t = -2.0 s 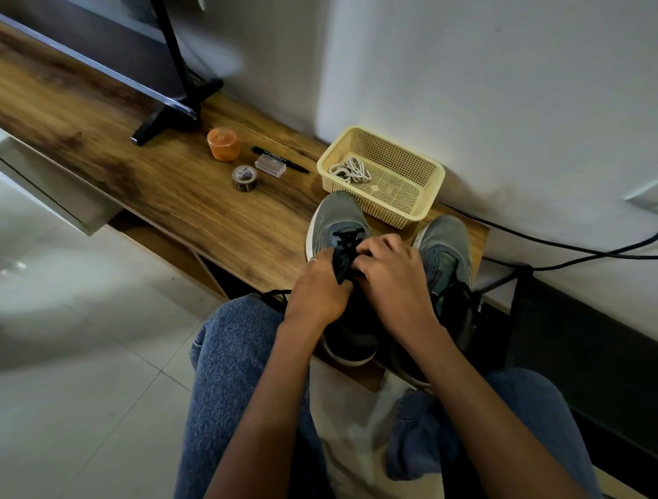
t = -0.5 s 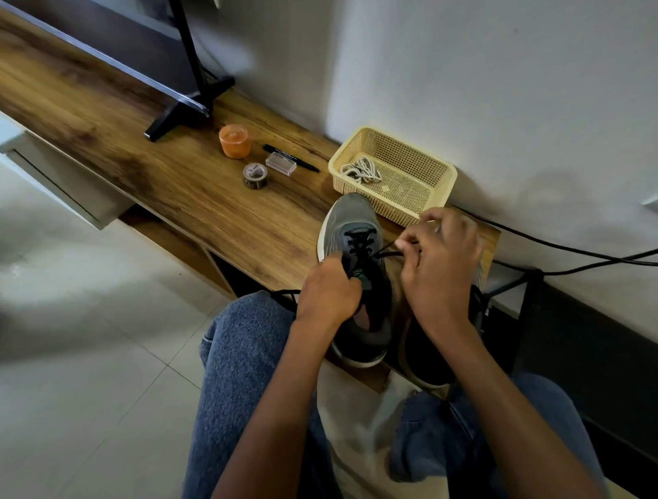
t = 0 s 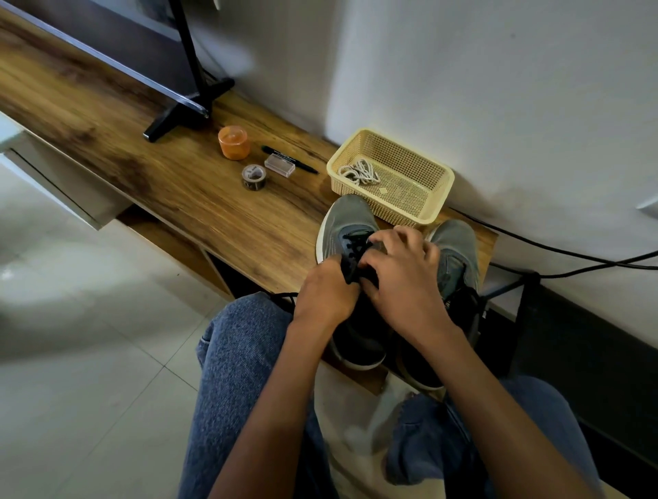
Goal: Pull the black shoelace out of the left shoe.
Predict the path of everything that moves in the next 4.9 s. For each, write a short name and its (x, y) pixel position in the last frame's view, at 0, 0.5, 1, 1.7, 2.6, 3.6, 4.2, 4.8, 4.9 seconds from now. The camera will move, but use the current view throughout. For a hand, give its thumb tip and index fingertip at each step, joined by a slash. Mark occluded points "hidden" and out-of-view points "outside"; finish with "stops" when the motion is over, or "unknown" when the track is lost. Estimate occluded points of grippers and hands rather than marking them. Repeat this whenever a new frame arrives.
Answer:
black shoelace: (357, 247) (363, 246) (360, 249) (375, 254) stops
grey sneaker with white sole: (356, 280) (359, 281) (359, 281) (360, 281) (360, 281) (372, 284) stops
left hand: (354, 281)/(353, 265) (352, 280)/(352, 266) (354, 282)/(351, 269) (354, 281)/(350, 262) (354, 282)/(349, 264) (370, 252)/(372, 253) (379, 268)/(384, 248) (321, 227)/(321, 221) (345, 231)/(343, 220)
right hand: (362, 277)/(363, 266) (387, 258)/(385, 249) (373, 264)/(363, 239) (417, 244)/(420, 241) (407, 255)/(413, 257) (395, 270)/(398, 276) (395, 274)/(398, 276) (401, 274)/(404, 281) (401, 275)/(405, 281)

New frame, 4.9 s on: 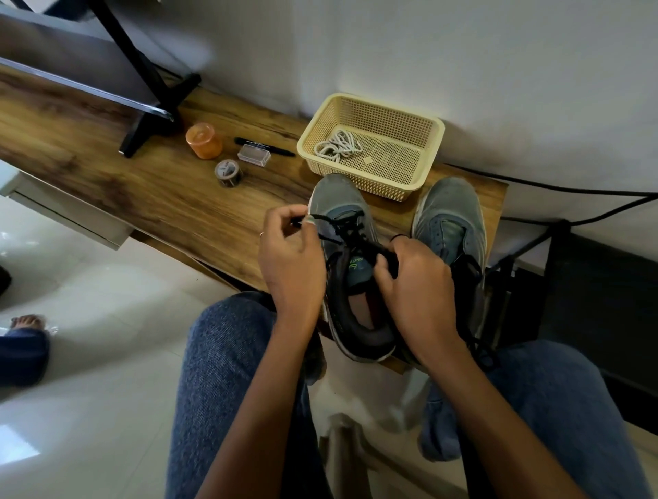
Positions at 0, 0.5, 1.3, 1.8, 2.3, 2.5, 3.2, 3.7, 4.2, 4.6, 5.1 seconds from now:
left hand: (309, 216)/(304, 204) (358, 236)/(355, 237) (357, 244)/(354, 230) (262, 215)/(262, 214) (346, 227)/(310, 188) (358, 251)/(349, 238) (333, 234)/(310, 210) (340, 257)/(340, 247) (332, 252)/(329, 235) (340, 259)/(335, 244) (343, 258)/(332, 240)
right hand: (382, 253)/(389, 259) (379, 252)/(385, 253) (379, 253)/(382, 253) (381, 253)/(382, 250) (384, 254)/(388, 257) (381, 255)/(385, 255) (379, 253)/(383, 253) (359, 253)/(357, 249) (385, 220)/(384, 225) (354, 258)/(354, 250) (420, 201)/(419, 200)

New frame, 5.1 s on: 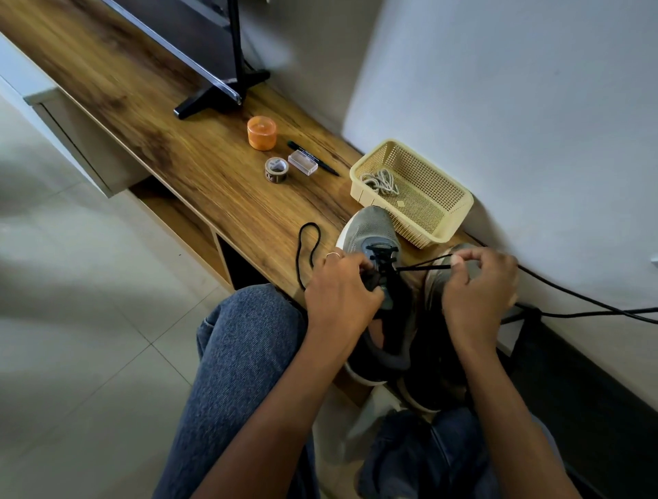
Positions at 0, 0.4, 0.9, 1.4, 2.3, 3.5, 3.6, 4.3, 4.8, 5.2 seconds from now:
black shoelace: (391, 266) (379, 258) (389, 266) (378, 258) (389, 266) (387, 262) (387, 264) (382, 260) (390, 264) (387, 261)
left hand: (379, 282)/(372, 263) (378, 279)/(371, 259) (377, 283)/(372, 259) (374, 280)/(371, 259) (371, 280)/(368, 255) (376, 268)/(377, 248) (377, 269)/(379, 252) (358, 238)/(356, 238) (380, 271)/(382, 276) (368, 236)/(372, 242)
right hand: (459, 256)/(458, 255) (383, 289)/(384, 281) (451, 263)/(454, 263) (386, 276)/(389, 275) (448, 263)/(449, 260) (402, 273)/(406, 262) (388, 279)/(395, 264) (410, 281)/(414, 291) (400, 283)/(405, 290) (404, 282)/(409, 290)

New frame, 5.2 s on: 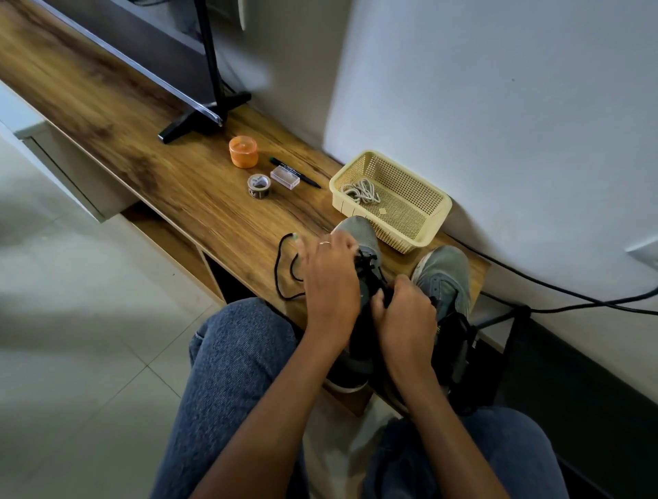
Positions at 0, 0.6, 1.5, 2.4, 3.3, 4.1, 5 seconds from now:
left hand: (345, 244)/(349, 250) (366, 278)/(366, 251) (358, 260)/(364, 243) (327, 230)/(327, 229) (361, 265)/(359, 262) (347, 253)/(347, 256) (337, 243)/(319, 221)
right hand: (383, 287)/(388, 295) (382, 286)/(388, 293) (382, 289)/(388, 294) (383, 287)/(388, 290) (378, 300)/(386, 296) stops

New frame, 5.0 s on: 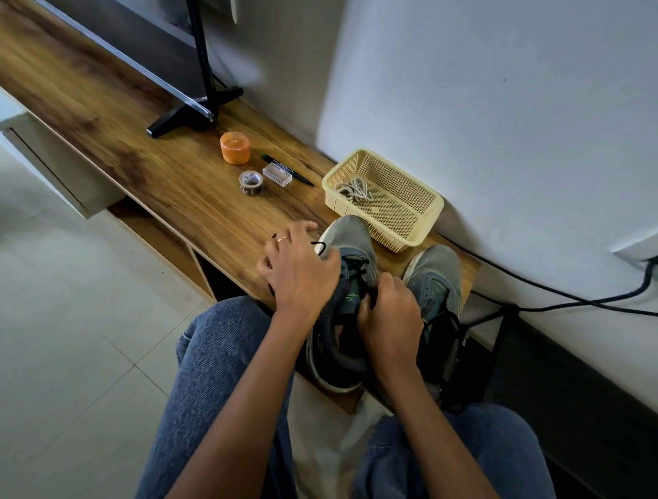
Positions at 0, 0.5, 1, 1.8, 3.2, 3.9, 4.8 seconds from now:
black shoelace: (352, 269) (280, 267) (275, 267) (266, 271) (374, 269) stops
left hand: (330, 242)/(311, 220) (344, 292)/(322, 252) (345, 295)/(319, 257) (344, 297)/(321, 257) (347, 297)/(321, 258) (347, 296)/(322, 258) (350, 296)/(328, 253)
right hand: (372, 297)/(375, 297) (355, 287)/(354, 277) (372, 267)/(373, 271) (355, 274)/(352, 277) (416, 253)/(417, 248) (403, 263)/(401, 262) (390, 261)/(390, 261)

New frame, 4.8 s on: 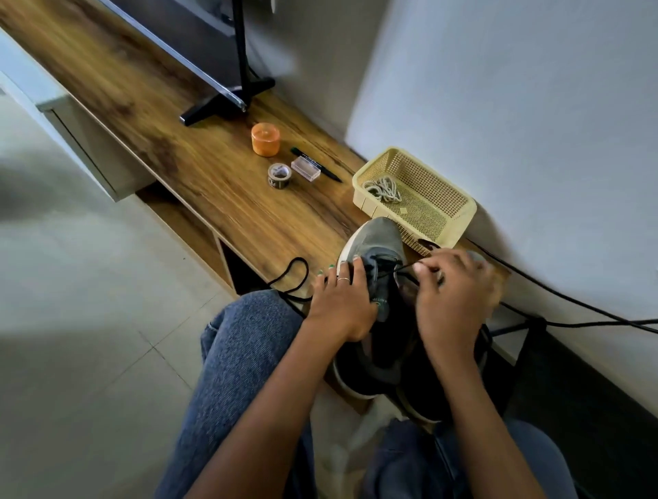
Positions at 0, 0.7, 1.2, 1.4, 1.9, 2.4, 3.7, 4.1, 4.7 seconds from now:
black shoelace: (403, 272) (431, 244) (412, 283) (415, 286) (398, 276) (394, 269) (398, 271) (370, 253) (397, 273)
left hand: (375, 298)/(356, 251) (371, 298)/(358, 249) (373, 286)/(365, 256) (389, 272)/(386, 243) (384, 259)/(385, 259) (384, 252)/(387, 248) (394, 254)/(393, 253) (322, 202)/(324, 196) (393, 270)/(392, 261)
right hand: (421, 265)/(421, 265) (380, 283)/(382, 282) (464, 236)/(459, 240) (432, 275)/(431, 254) (394, 297)/(395, 278) (394, 305)/(399, 285) (388, 310)/(410, 273) (388, 314)/(409, 272) (384, 316)/(408, 272)

